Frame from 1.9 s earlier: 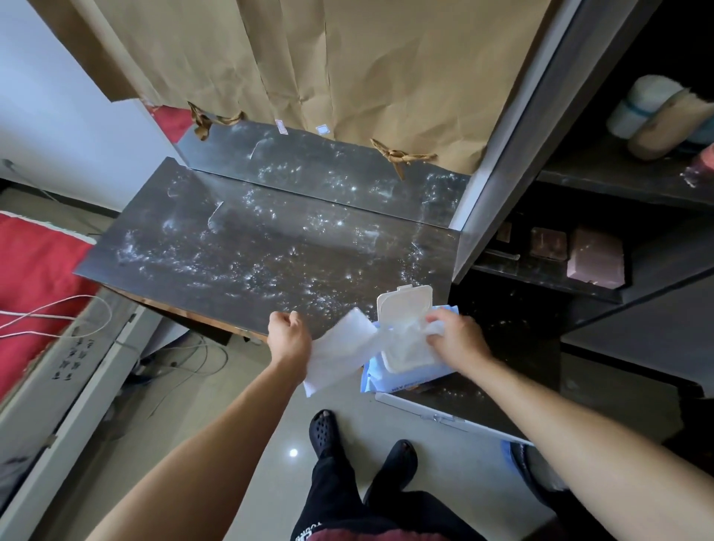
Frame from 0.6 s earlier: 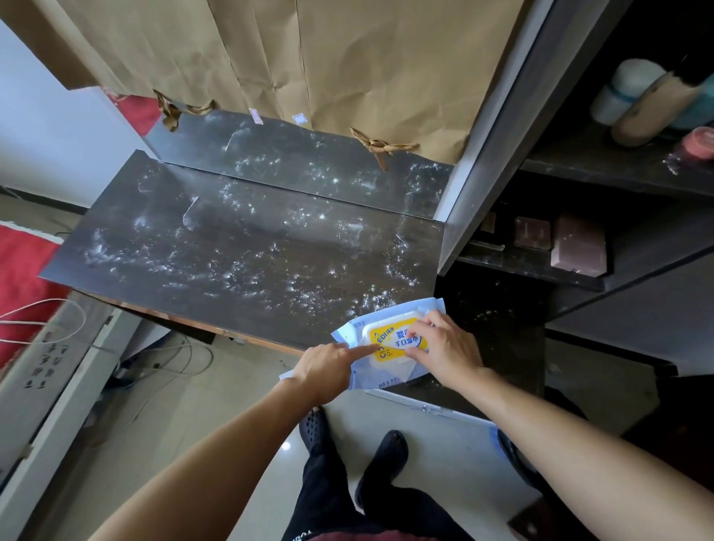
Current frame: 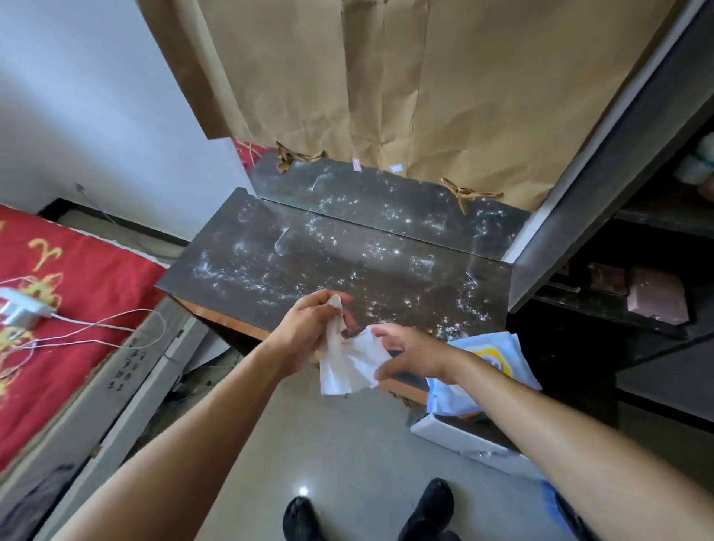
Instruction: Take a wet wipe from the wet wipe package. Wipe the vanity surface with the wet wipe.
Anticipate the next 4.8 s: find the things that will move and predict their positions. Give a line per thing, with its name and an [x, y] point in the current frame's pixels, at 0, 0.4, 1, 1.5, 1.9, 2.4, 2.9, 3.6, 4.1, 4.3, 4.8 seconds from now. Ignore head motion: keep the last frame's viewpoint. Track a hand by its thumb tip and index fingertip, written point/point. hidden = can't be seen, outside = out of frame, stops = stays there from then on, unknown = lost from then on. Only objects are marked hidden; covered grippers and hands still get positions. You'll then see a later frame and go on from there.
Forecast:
white wet wipe: [349, 359] [223, 337] [213, 252] [202, 224] [180, 216] [218, 165] [230, 209] [209, 241] [198, 234] [220, 206] [233, 214]
left hand: [338, 315]/[351, 307] [162, 322]/[177, 326] [184, 264]/[202, 255] [172, 218]/[172, 201] [160, 212]/[149, 216] [162, 264]/[160, 269] [175, 268]/[177, 280] [167, 264]/[167, 276] [168, 261]/[169, 276] stops
right hand: [375, 377]/[369, 337] [269, 341]/[266, 330] [209, 214]/[201, 222] [218, 199]/[219, 194] [181, 203]/[195, 207] [216, 164]/[222, 163] [234, 211]/[231, 207] [219, 245]/[211, 240] [204, 229]/[200, 230] [222, 199]/[225, 203] [239, 211]/[233, 209]

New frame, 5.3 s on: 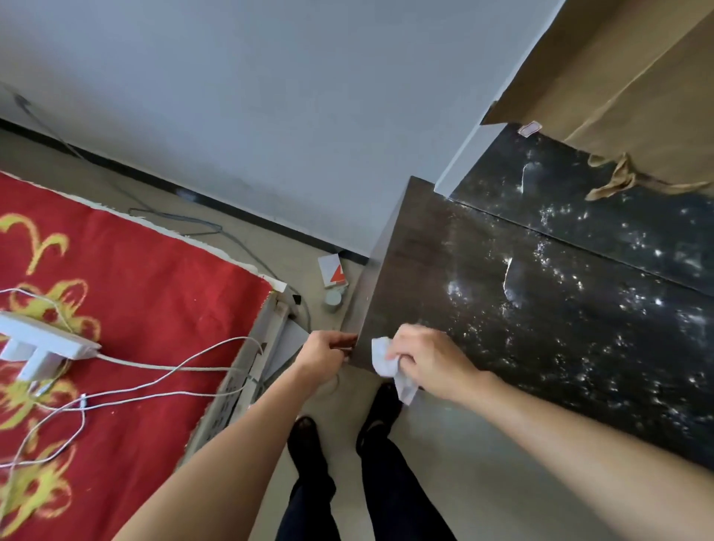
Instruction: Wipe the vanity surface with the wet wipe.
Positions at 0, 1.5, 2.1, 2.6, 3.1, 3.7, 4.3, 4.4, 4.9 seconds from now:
white wet wipe: [390, 365] [424, 183] [445, 203] [454, 213] [448, 213] [428, 249] [412, 364] [409, 414] [520, 236]
left hand: [334, 361]/[361, 344] [371, 301]/[367, 323] [372, 301]/[368, 324] [371, 301]/[367, 327] [370, 300]/[369, 325] [369, 301]/[368, 327] [369, 300]/[366, 322] [369, 299]/[365, 319] [384, 295]/[371, 281]
right hand: [407, 352]/[390, 358] [446, 201]/[436, 186] [468, 218]/[453, 208] [464, 230]/[453, 227] [464, 224]/[449, 222] [444, 266]/[429, 260] [426, 376]/[414, 372] [432, 430]/[416, 426] [531, 249]/[521, 241]

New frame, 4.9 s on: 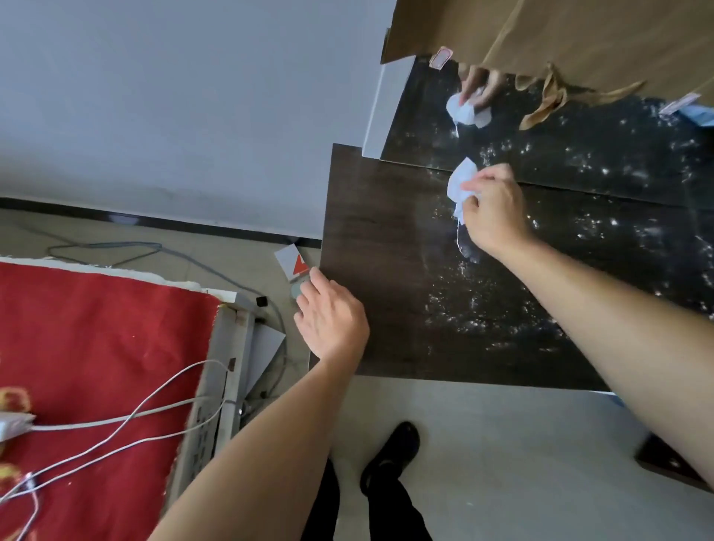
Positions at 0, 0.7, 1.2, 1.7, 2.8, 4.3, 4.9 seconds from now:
white wet wipe: [462, 186] [463, 176] [449, 214] [431, 211] [444, 280] [468, 274] [445, 273]
right hand: [476, 198]/[465, 192] [468, 202]/[460, 183] [464, 223]/[449, 221] [447, 221]/[432, 222] [458, 287]/[448, 293] [484, 281]/[479, 285] [464, 280]/[446, 284]

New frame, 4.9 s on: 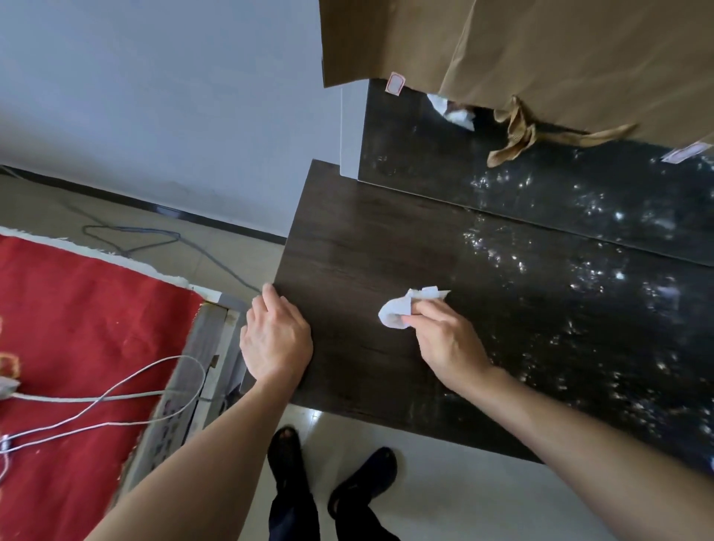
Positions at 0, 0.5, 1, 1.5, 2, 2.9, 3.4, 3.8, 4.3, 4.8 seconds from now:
white wet wipe: [402, 309] [387, 330] [437, 204] [467, 216] [443, 328] [505, 230] [503, 230] [471, 274] [408, 462] [406, 480]
left hand: [282, 300]/[274, 295] [280, 301]/[271, 294] [351, 327]/[346, 296] [353, 324]/[344, 293] [353, 322]/[343, 292] [353, 321]/[344, 292] [353, 321]/[345, 292] [352, 321]/[345, 292] [331, 353]/[332, 319] [334, 360]/[329, 327]
right hand: [418, 320]/[403, 320] [401, 348]/[388, 349] [463, 223]/[449, 211] [488, 238]/[463, 210] [464, 335]/[447, 336] [520, 247]/[511, 240] [514, 246]/[499, 233] [493, 285]/[472, 279] [445, 466]/[407, 461] [437, 494]/[404, 487]

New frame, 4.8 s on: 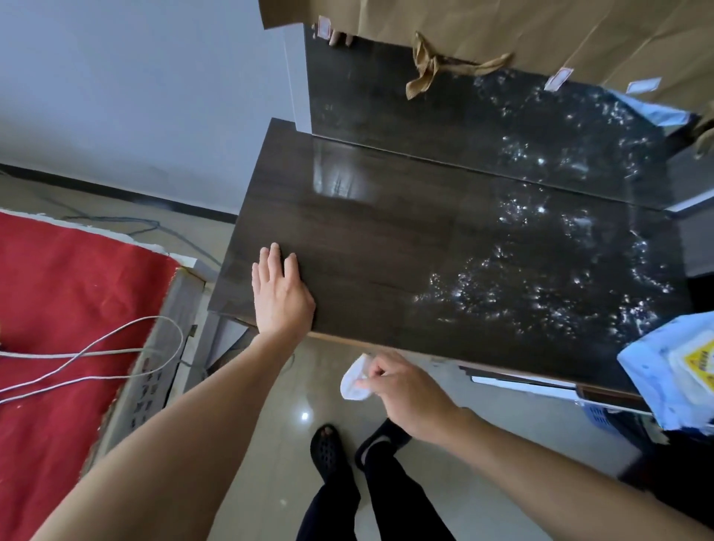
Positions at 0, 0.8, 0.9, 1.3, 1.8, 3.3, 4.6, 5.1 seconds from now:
white wet wipe: [356, 378] [478, 175] [475, 174] [456, 207] [428, 255] [481, 177] [484, 212] [470, 206]
left hand: [292, 283]/[288, 257] [328, 265]/[304, 248] [329, 264]/[305, 248] [329, 266]/[304, 248] [329, 265]/[304, 246] [388, 272]/[370, 251] stops
right hand: [383, 387]/[354, 384] [494, 185]/[483, 177] [489, 187]/[475, 177] [476, 218]/[459, 215] [447, 266]/[429, 265] [500, 188]/[485, 186] [495, 224]/[481, 219] [485, 218]/[470, 212]

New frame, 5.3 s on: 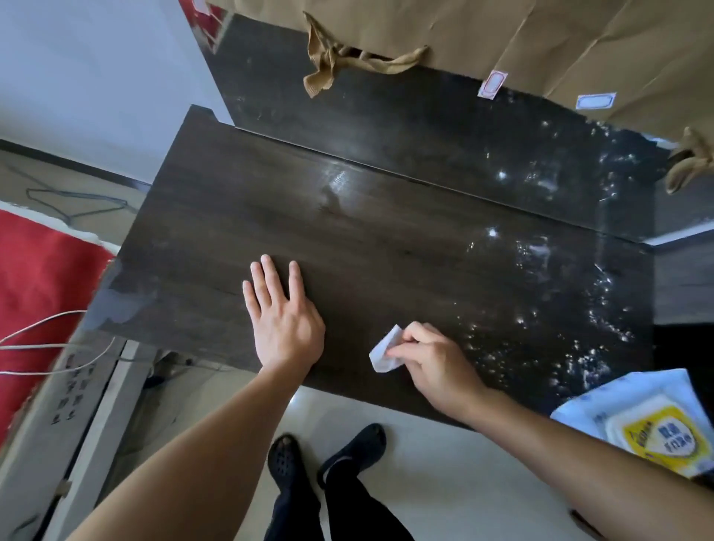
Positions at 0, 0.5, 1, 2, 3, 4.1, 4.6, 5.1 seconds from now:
white wet wipe: [386, 350] [375, 405] [374, 294] [388, 322] [439, 291] [445, 329] [441, 381] [417, 438]
left hand: [300, 298]/[286, 267] [301, 297]/[289, 265] [261, 330]/[264, 293] [269, 323]/[269, 279] [331, 317]/[313, 292] stops
right hand: [409, 356]/[387, 352] [399, 425]/[373, 415] [390, 313]/[371, 299] [412, 316]/[395, 312] [464, 302]/[447, 298] [471, 331]/[454, 333] [468, 385]/[456, 387] [451, 450]/[423, 435]

